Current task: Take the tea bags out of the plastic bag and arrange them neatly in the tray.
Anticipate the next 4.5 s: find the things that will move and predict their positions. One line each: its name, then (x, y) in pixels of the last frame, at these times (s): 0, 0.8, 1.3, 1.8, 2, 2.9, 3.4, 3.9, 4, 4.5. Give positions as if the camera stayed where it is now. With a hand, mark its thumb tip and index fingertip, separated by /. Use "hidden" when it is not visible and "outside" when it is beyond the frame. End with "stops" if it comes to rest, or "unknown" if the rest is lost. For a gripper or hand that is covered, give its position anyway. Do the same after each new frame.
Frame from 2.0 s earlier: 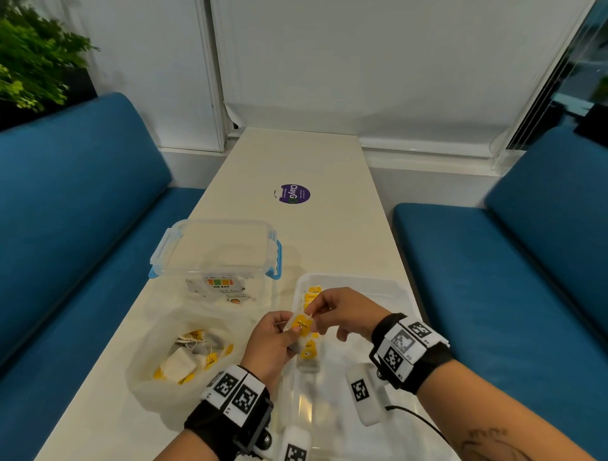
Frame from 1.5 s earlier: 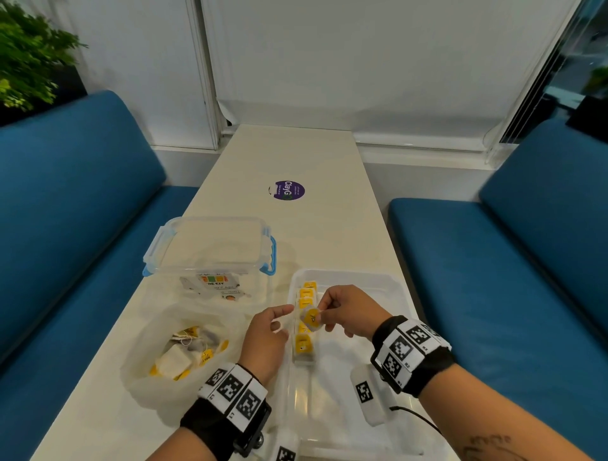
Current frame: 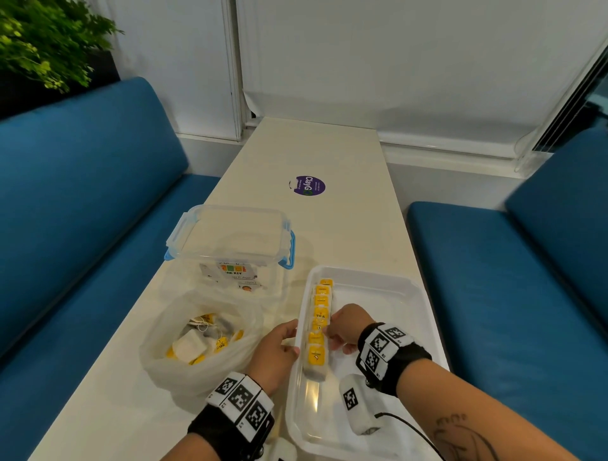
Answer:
bunch of tea bags: (202, 338) (202, 338) (202, 338) (202, 338) (194, 342) (189, 339) (229, 263) (303, 318) (309, 327) (296, 328)
left hand: (295, 347)/(309, 325) (295, 347)/(308, 322) (300, 340)/(295, 312) (185, 321)/(195, 311) (170, 339)/(193, 311) (163, 337)/(188, 295) (175, 243)/(219, 251) (315, 297)/(320, 282) (316, 305)/(322, 288) (297, 300)/(312, 294)
right hand: (323, 331)/(328, 334) (317, 371)/(319, 362) (317, 330)/(334, 333) (251, 280)/(259, 279) (207, 321)/(198, 314) (203, 334)/(200, 313) (221, 276)/(224, 252) (294, 339)/(293, 292) (300, 347)/(296, 290) (306, 308)/(320, 296)

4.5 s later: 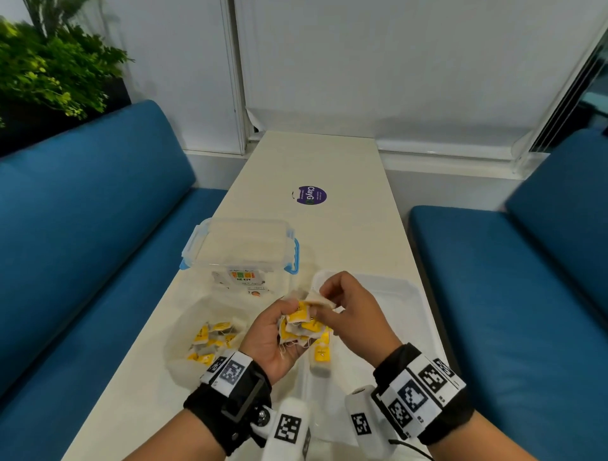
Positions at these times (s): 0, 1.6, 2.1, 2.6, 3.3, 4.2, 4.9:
bunch of tea bags: (300, 325) (257, 346) (259, 349) (265, 350) (291, 339) (272, 341) (255, 348)
tea bag with yellow tag: (316, 302) (319, 364) (318, 376) (317, 366) stops
tea bag with yellow tag: hidden hidden hidden hidden (290, 328) (328, 316) (326, 377)
tea bag with yellow tag: hidden hidden hidden hidden hidden (285, 342) (266, 348)
left hand: (300, 301)/(314, 294) (259, 333)/(276, 325) (260, 331)/(272, 328) (277, 336)/(283, 331) (290, 308)/(309, 314) (274, 322)/(290, 317) (246, 339)/(276, 314)
right hand: (309, 307)/(321, 296) (326, 366)/(334, 376) (328, 377)/(332, 380) (326, 372)/(337, 377) (288, 333)/(306, 323) (340, 305)/(333, 297) (335, 369)/(331, 369)

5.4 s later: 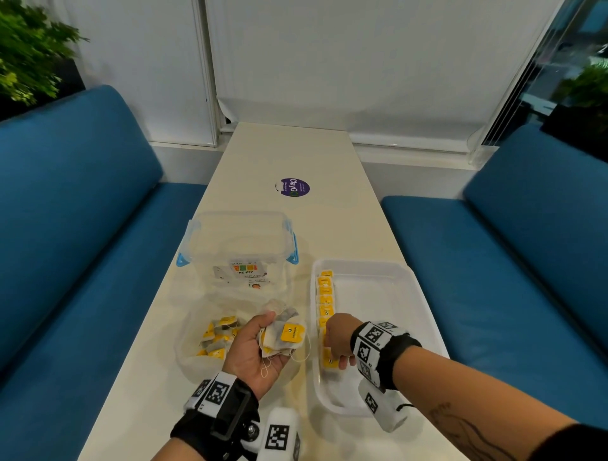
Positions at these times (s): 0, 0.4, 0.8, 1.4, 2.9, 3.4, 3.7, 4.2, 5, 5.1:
bunch of tea bags: (282, 335) (285, 332) (302, 323) (299, 331) (291, 328) (289, 328) (289, 328) (302, 309) (328, 306) (332, 310)
tea bag with yellow tag: (291, 334) (296, 332) (316, 325) (319, 333) (361, 345) (334, 376) (330, 373) stops
left hand: (283, 324)/(295, 307) (280, 313)/(289, 306) (301, 305)/(312, 301) (306, 313)/(313, 304) (292, 309)/(296, 300) (291, 311)/(299, 299) (287, 311)/(296, 301) (297, 290)/(304, 280) (323, 287)/(342, 288) (325, 286)/(344, 288)
right hand: (333, 351)/(335, 351) (334, 316)/(339, 317) (312, 316)/(329, 320) (329, 340)/(329, 318) (362, 332)/(366, 334) (336, 364)/(336, 366) (332, 362)/(339, 365) (348, 284)/(351, 281) (331, 313)/(327, 308) (334, 321)/(326, 304)

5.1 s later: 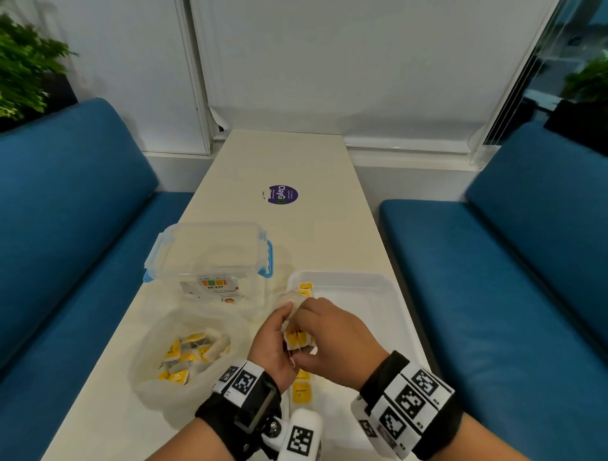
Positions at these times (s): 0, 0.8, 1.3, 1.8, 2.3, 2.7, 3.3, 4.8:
bunch of tea bags: (295, 331) (284, 322) (280, 318) (282, 319) (285, 322) (288, 323) (292, 330) (280, 334)
tea bag with yellow tag: (297, 338) (332, 294) (324, 287) stops
left hand: (291, 303)/(313, 305) (272, 300)/(293, 300) (269, 296)/(284, 294) (270, 297)/(284, 295) (274, 301)/(290, 298) (275, 297)/(295, 298) (286, 306)/(307, 314) (273, 310)/(288, 314)
right hand: (293, 344)/(288, 325) (354, 285)/(332, 285) (333, 295)/(336, 292) (333, 294)/(326, 295) (335, 294)/(333, 294) (326, 315)/(305, 298) (323, 294)/(325, 299) (331, 296)/(325, 292)

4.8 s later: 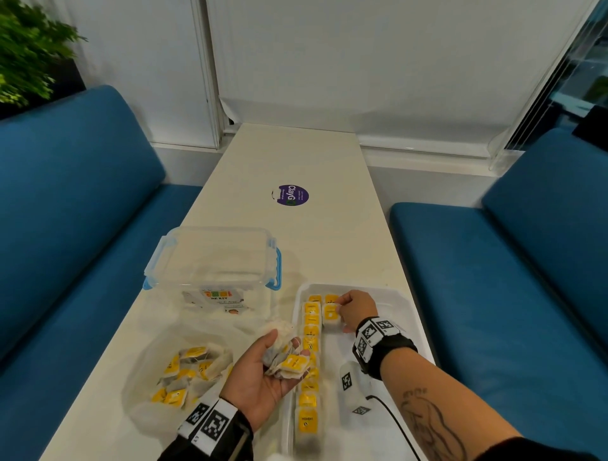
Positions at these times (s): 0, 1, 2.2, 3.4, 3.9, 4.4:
bunch of tea bags: (287, 357) (298, 346) (295, 357) (289, 359) stops
tea bag with yellow tag: (295, 364) (311, 358) (330, 327) (333, 316) (330, 322) (331, 324)
left hand: (281, 330)/(297, 335) (294, 317)/(312, 321) (296, 339)/(308, 333) (286, 338)/(297, 333) stops
right hand: (341, 310)/(336, 307) (310, 365)/(325, 351) (335, 326)/(336, 311) (335, 321)/(338, 307) (349, 317)/(339, 314) (350, 325)/(348, 317)

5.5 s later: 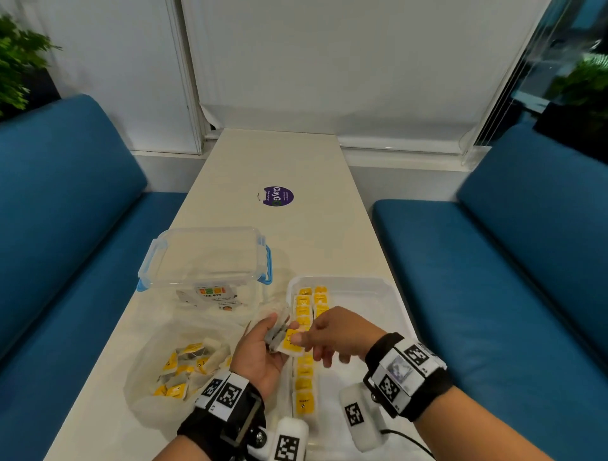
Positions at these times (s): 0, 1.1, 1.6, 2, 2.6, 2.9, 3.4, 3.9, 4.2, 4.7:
bunch of tea bags: (279, 334) (278, 346) (285, 350) (292, 345) (293, 359) (290, 361) (297, 363) (284, 352) (282, 349) (285, 346)
tea bag with yellow tag: (294, 341) (321, 329) stops
tea bag with yellow tag: hidden hidden hidden hidden (296, 352) (298, 349) (319, 318) (340, 334) (325, 343) (325, 343)
left hand: (277, 313)/(289, 310) (283, 335)/(290, 331) (283, 334)/(299, 340) (280, 318)/(306, 336) (282, 326)/(312, 352) (306, 356)/(313, 353) (307, 375)/(307, 357) (290, 356)/(291, 346) (288, 352)/(289, 344) (288, 344)/(288, 342)
right hand: (288, 336)/(310, 348) (333, 323)/(331, 323) (330, 323)/(336, 323) (296, 324)/(298, 315) (304, 355)/(287, 338) (300, 352)/(291, 336) (324, 310)/(327, 315) (346, 330)/(346, 332) (334, 336)/(334, 339) (324, 331)/(334, 328)

